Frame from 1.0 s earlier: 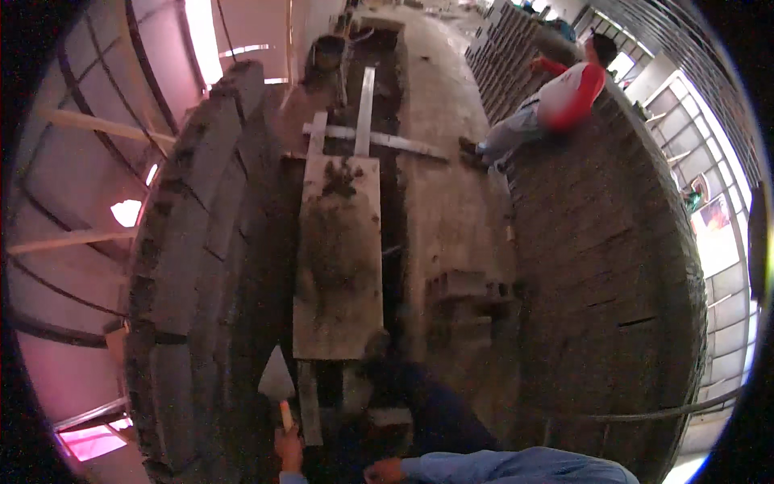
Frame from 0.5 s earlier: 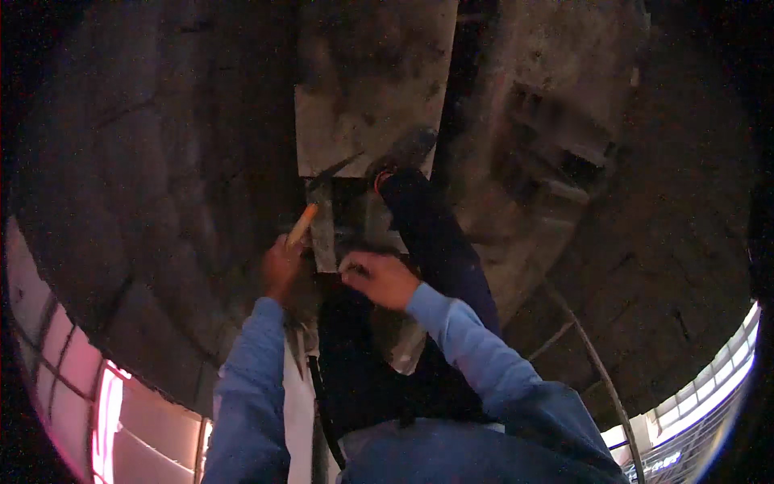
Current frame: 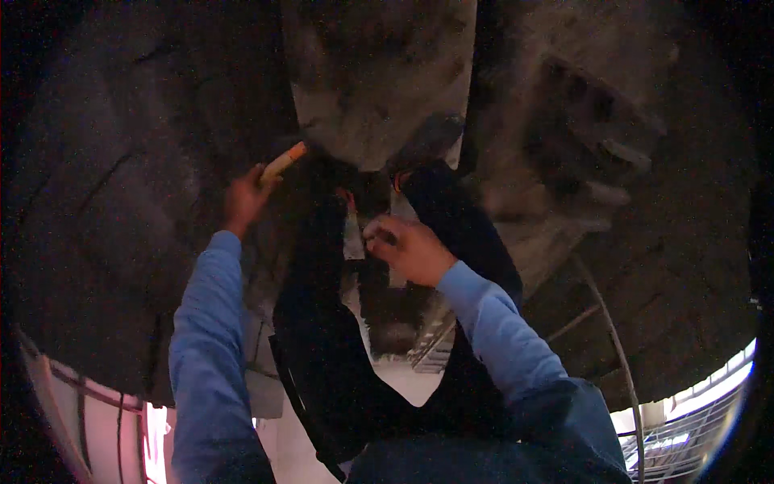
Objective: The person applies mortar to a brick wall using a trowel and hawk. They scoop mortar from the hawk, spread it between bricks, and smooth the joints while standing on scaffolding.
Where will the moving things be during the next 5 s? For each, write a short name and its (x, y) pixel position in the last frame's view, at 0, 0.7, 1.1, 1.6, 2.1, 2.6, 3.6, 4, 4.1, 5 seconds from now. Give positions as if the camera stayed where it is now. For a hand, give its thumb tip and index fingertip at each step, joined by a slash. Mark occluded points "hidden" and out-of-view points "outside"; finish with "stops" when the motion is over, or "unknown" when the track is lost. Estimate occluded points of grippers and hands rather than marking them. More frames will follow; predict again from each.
trowel with orange wooden handle: (311, 145) (310, 78) (314, 93) (256, 55) (267, 149) (279, 118) (284, 156) (289, 112) (290, 108) (414, 228)
left hand: (278, 178)/(262, 167) (262, 113)/(251, 101) (283, 145)/(266, 136) (228, 107)/(222, 102) (241, 173)/(233, 167) (261, 159)/(259, 159) (250, 179)/(237, 173) (259, 146)/(244, 144) (264, 146)/(249, 144) (420, 263)/(415, 265)
right hand: (371, 246)/(371, 232) (328, 269)/(325, 246) (341, 266)/(339, 246) (378, 287)/(376, 261) (319, 242)/(306, 223) (343, 219)/(327, 199) (339, 229)/(324, 210) (341, 231)/(327, 212) (347, 230)/(334, 211) (500, 290)/(495, 282)

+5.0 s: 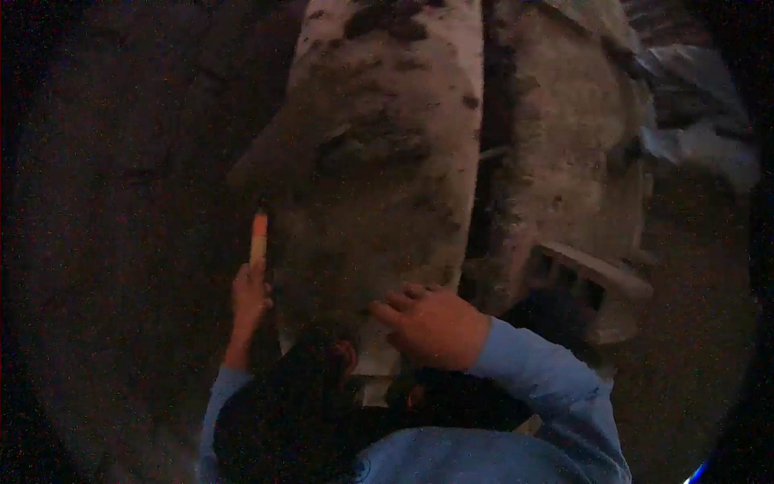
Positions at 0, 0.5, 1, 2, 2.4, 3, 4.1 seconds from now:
trowel with orange wooden handle: (262, 197) (577, 141) (663, 167) outside outside outside outside
left hand: (265, 262)/(267, 273) (579, 192)/(568, 203) (667, 210)/(657, 210) (276, 11)/(274, 1) outside outside (276, 0)/(275, 2)
right hand: (403, 336)/(389, 312) (666, 269)/(661, 248) (712, 251)/(707, 236) (510, 167)/(500, 127) (631, 286)/(633, 248) (667, 336)/(672, 301) (632, 320)/(638, 285)

